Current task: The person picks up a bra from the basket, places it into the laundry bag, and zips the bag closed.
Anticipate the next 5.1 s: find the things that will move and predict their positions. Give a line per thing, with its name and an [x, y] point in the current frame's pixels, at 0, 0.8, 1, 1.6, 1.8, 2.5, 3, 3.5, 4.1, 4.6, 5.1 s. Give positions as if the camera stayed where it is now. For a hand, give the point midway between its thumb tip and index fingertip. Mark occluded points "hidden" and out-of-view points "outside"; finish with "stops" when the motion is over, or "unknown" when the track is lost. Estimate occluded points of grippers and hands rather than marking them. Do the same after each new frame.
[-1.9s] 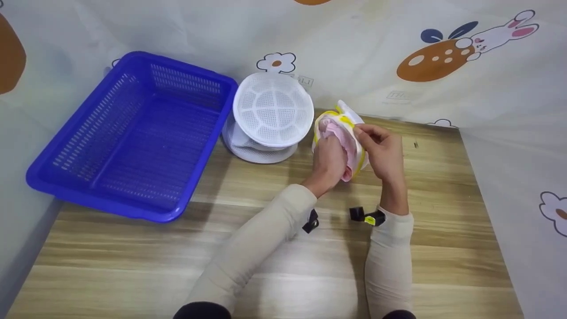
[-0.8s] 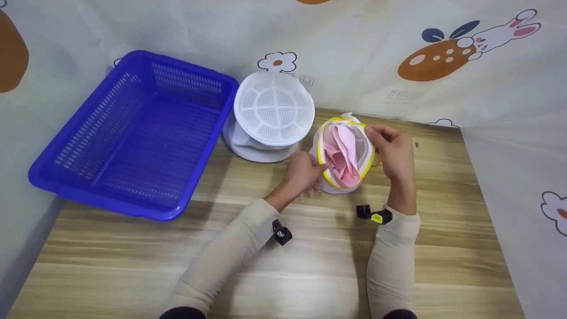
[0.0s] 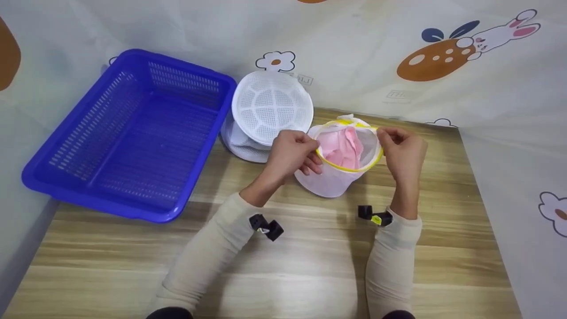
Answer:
white mesh laundry bag with yellow zipper: [340, 159] [338, 167] [339, 169] [340, 172] [340, 172] [342, 164] [344, 164] [341, 163] stops
left hand: [316, 150] [314, 174] [316, 176] [317, 177] [319, 179] [318, 180] [315, 177] [313, 174] [310, 171] [310, 167] [309, 166]
right hand: [378, 132] [367, 138] [370, 140] [373, 148] [372, 147] [376, 134] [390, 124] [387, 126] [384, 129] [383, 133] [383, 143]

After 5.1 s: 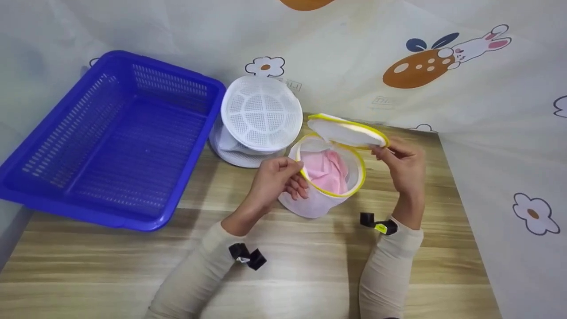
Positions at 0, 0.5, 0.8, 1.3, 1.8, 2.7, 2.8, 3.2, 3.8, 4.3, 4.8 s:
white mesh laundry bag with yellow zipper: [328, 168] [326, 171] [327, 172] [327, 172] [326, 173] [326, 179] [326, 179] [322, 179] stops
left hand: [300, 171] [299, 172] [299, 172] [297, 167] [296, 171] [297, 184] [297, 184] [286, 164] [326, 135] [326, 142] [323, 147]
right hand: [371, 148] [369, 156] [366, 161] [364, 164] [365, 164] [336, 153] stops

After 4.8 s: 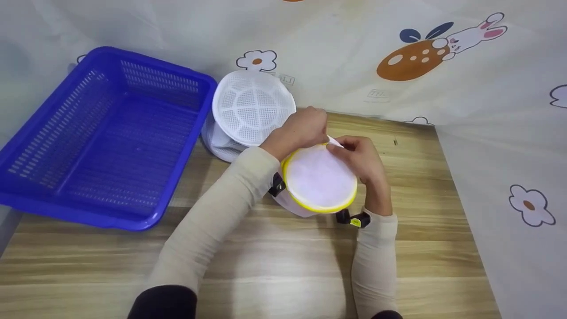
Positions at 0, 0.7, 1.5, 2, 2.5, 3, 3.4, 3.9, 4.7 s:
left hand: [317, 142] [312, 135] [310, 135] [308, 139] [307, 141] [304, 142] [302, 142] stops

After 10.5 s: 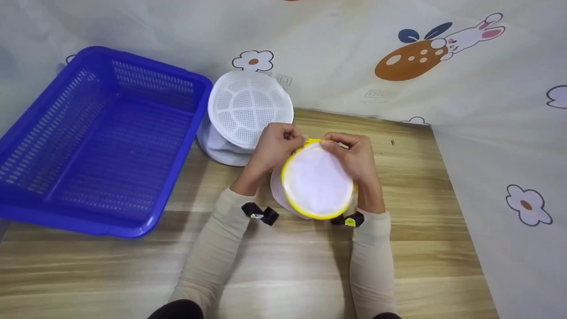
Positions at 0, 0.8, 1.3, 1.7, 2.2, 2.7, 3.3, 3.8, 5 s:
right hand: [319, 144] [320, 144] [328, 142] [329, 141] [331, 140] [332, 139] [334, 136] [334, 136] [315, 144]

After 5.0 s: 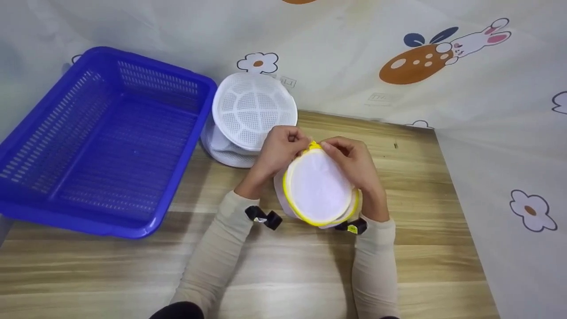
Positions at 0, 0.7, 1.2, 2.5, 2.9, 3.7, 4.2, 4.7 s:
right hand: [319, 147] [323, 148] [322, 149] [326, 148] [328, 148] stops

